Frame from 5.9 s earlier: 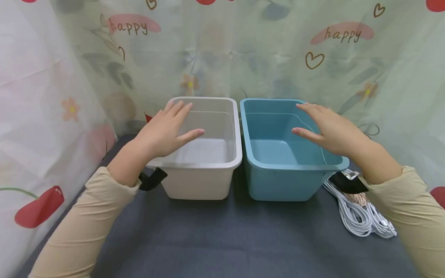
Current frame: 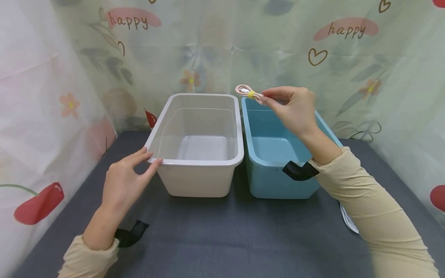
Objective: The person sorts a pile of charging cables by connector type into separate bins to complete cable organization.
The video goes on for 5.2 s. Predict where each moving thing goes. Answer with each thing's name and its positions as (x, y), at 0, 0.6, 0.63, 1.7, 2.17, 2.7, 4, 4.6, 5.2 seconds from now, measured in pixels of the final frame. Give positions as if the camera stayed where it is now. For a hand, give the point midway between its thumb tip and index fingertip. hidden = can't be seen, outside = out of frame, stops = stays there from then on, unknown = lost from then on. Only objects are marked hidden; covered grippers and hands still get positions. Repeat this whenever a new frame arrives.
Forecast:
pink coiled cable with yellow tie: (251, 94) (229, 87) (228, 87) (213, 89) (215, 99) (216, 108) (218, 151) stops
right hand: (260, 98) (236, 91) (234, 91) (217, 90) (218, 97) (219, 104) (232, 94) (267, 111) (316, 130)

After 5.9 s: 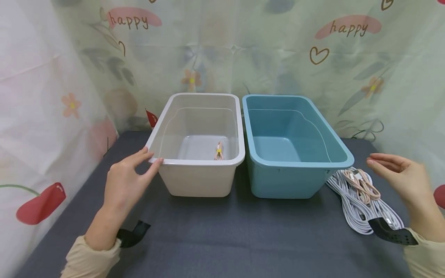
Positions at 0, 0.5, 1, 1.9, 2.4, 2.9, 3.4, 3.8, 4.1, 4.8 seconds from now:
pink coiled cable with white USB plug: (366, 184) (366, 184) (365, 182) (369, 178) (367, 168) (365, 154) (362, 133) (347, 124) (337, 117) (308, 107)
right hand: (361, 160) (371, 177) (371, 185) (369, 181) unknown

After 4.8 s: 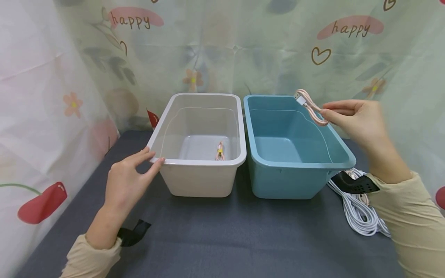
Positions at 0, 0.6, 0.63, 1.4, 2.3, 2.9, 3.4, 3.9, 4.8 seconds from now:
pink coiled cable with white USB plug: (311, 107) (278, 101) (275, 101) (248, 96) (220, 93) (209, 97) (210, 103) (211, 109) (187, 153)
right hand: (316, 111) (284, 103) (282, 103) (254, 100) (224, 97) (215, 101) (215, 107) (217, 112) (219, 107)

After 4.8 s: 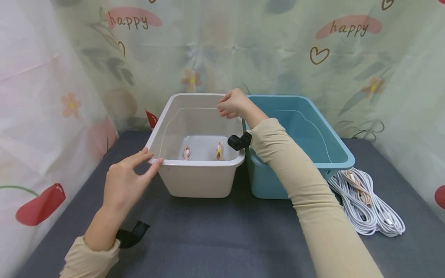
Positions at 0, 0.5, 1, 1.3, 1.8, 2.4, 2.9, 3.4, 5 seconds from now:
pink bundled cable: (359, 187) (359, 187) (359, 187) (359, 187) (359, 187) (359, 187) (359, 187) (358, 187) (374, 162)
right hand: (218, 108) (229, 100) (246, 104) (265, 108) (307, 120) (349, 144) (357, 170) (358, 184) (373, 160)

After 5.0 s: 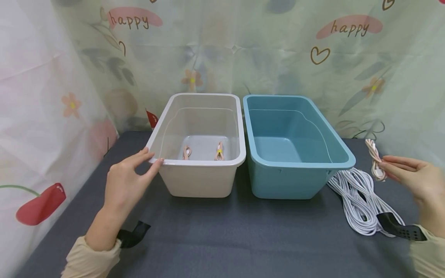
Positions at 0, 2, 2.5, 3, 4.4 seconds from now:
pink bundled cable: (376, 161) (310, 108) (281, 103) (256, 101) (219, 104)
right hand: (374, 160) (312, 110) (283, 103) (260, 101) (220, 103)

